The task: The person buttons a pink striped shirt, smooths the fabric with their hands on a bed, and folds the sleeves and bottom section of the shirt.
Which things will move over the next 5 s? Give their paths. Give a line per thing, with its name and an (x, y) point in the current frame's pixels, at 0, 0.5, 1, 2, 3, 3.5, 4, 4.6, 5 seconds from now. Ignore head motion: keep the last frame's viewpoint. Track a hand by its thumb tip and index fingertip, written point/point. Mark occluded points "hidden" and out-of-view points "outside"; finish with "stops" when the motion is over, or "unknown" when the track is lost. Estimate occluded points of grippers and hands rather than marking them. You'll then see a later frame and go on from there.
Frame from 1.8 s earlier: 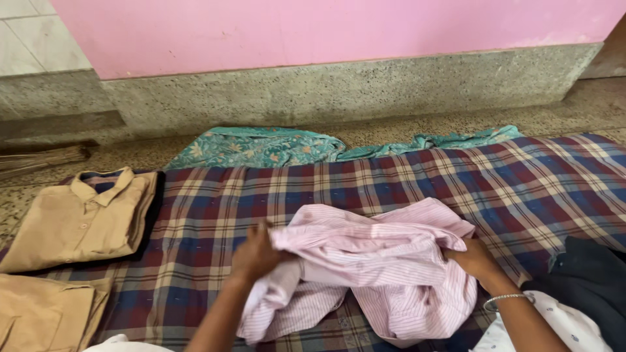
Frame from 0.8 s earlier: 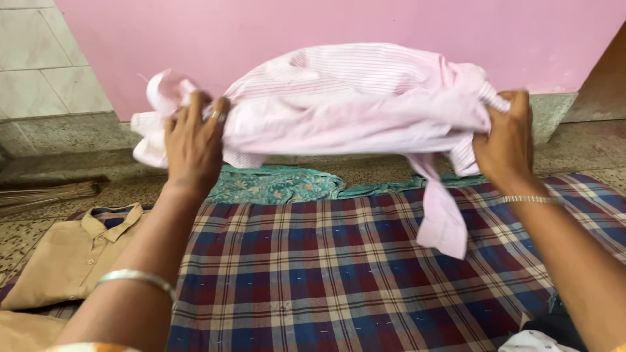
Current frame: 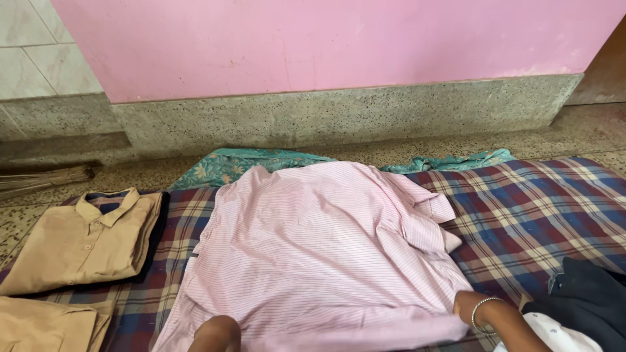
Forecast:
pink striped shirt: (318, 256) (317, 256) (338, 251) (335, 264) (333, 267) stops
left hand: (232, 346)/(236, 333) (312, 311)/(286, 267) (321, 322)/(288, 272) outside/(310, 300) (202, 300)/(188, 298) (201, 295)/(187, 290) (165, 286)/(163, 287) (225, 284)/(218, 270) (249, 309)/(235, 279)
right hand: (463, 314)/(464, 314) (442, 266)/(447, 250) (474, 217)/(486, 210) (457, 261)/(466, 236) outside outside/(337, 351) outside (343, 344)/(345, 343) (457, 297)/(461, 296)

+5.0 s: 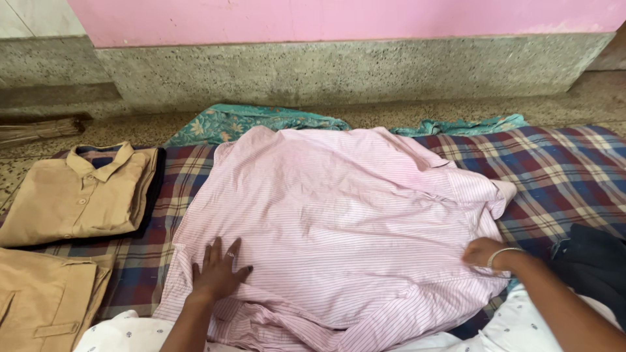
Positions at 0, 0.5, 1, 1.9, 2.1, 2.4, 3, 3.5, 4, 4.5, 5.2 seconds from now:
pink striped shirt: (335, 231) (345, 225) (340, 207) (327, 202) (328, 205) (334, 211) (331, 212) (330, 211) (331, 210) (330, 212) (334, 218)
left hand: (253, 267)/(238, 238) (220, 229)/(184, 217) (216, 177)/(223, 183) (316, 298)/(308, 253) (318, 299)/(312, 274) (330, 319)/(316, 291) (322, 289)/(306, 289) (233, 258)/(214, 239) (211, 262)/(204, 272) (212, 270)/(202, 279) (195, 285)/(176, 264)
right hand: (459, 260)/(463, 259) (472, 214)/(481, 224) (498, 161)/(490, 167) (403, 235)/(427, 216) (397, 256)/(400, 233) (445, 256)/(446, 252) (347, 319)/(340, 298) (348, 296)/(354, 295) (410, 293)/(420, 290) (437, 257)/(451, 237) (465, 266)/(476, 266)

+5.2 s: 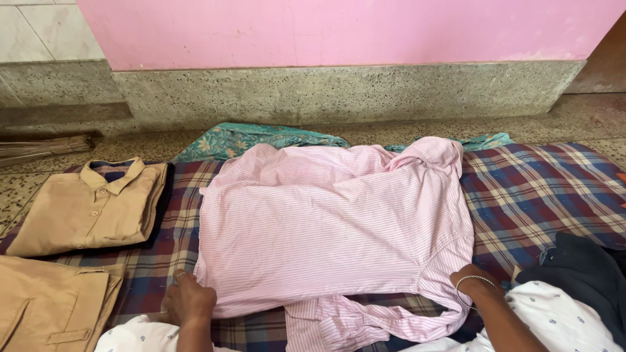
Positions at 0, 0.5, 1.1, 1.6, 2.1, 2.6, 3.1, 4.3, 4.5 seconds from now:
left hand: (202, 294)/(185, 274) (276, 292)/(254, 260) (278, 302)/(251, 260) (313, 289)/(281, 248) (315, 298)/(282, 244) (313, 296)/(280, 241) (309, 275)/(278, 241) (252, 263)/(214, 258) (252, 263)/(214, 257)
right hand: (457, 276)/(468, 275) (457, 262)/(454, 242) (464, 253)/(478, 239) (353, 272)/(356, 246) (398, 243)/(411, 220) (419, 231)/(441, 215) (334, 255)/(348, 229) (399, 232)/(424, 214) (404, 234)/(427, 216)

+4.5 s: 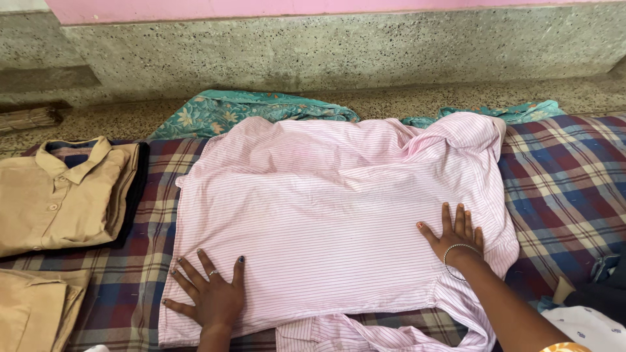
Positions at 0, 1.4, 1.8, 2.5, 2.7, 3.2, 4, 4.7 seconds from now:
pink striped shirt: (340, 221) (340, 216) (339, 220) (339, 220) (339, 220) (340, 215) (346, 228) (346, 207)
left hand: (241, 260)/(198, 253) (306, 300)/(270, 240) (307, 305)/(270, 240) (300, 310)/(273, 249) (289, 338)/(273, 260) (249, 294)/(237, 272) (219, 329)/(220, 320) (197, 241)/(183, 246)
right hand: (419, 225)/(447, 203) (529, 237)/(558, 231) (347, 267)/(346, 235) (434, 265)/(440, 230) (458, 278)/(461, 244) (477, 262)/(511, 247) (486, 303)/(485, 271) (487, 232)/(497, 215)

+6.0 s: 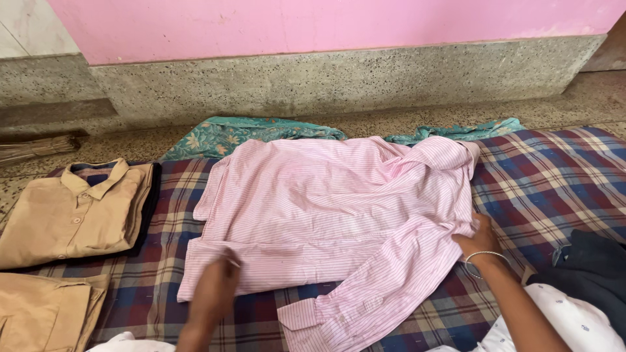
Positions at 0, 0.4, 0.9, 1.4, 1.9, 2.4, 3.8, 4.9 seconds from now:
pink striped shirt: (335, 217) (333, 217) (335, 214) (335, 213) (333, 215) (341, 215) (346, 211) (339, 215)
left hand: (243, 262)/(236, 260) (296, 305)/(294, 302) (233, 226)/(236, 219) (224, 254)/(230, 235) (218, 276)/(210, 258) (278, 248)/(279, 241) (401, 210)/(395, 210) (299, 269)/(276, 239)
right hand: (452, 237)/(477, 212) (449, 239)/(464, 219) (436, 248)/(436, 235) (411, 254)/(406, 251) (406, 274)/(402, 269) (441, 255)/(441, 251) (442, 275)/(433, 264) (452, 244)/(449, 242)

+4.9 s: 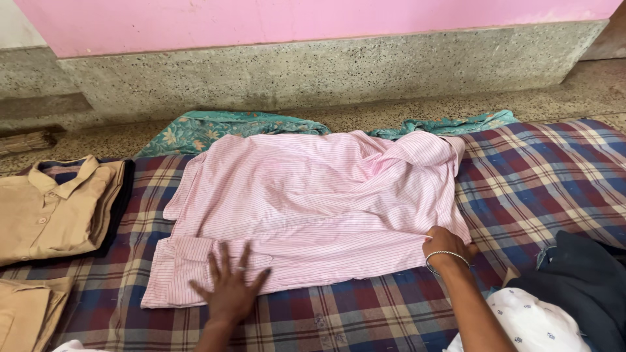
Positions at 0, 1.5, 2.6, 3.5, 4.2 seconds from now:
left hand: (269, 271)/(247, 241) (247, 280)/(216, 256) (382, 219)/(378, 215) (343, 245)/(335, 219) (336, 245)/(331, 221)
right hand: (430, 243)/(427, 241) (416, 252)/(417, 238) (422, 236)/(429, 236) (397, 217)/(404, 223) (377, 209)/(385, 212)

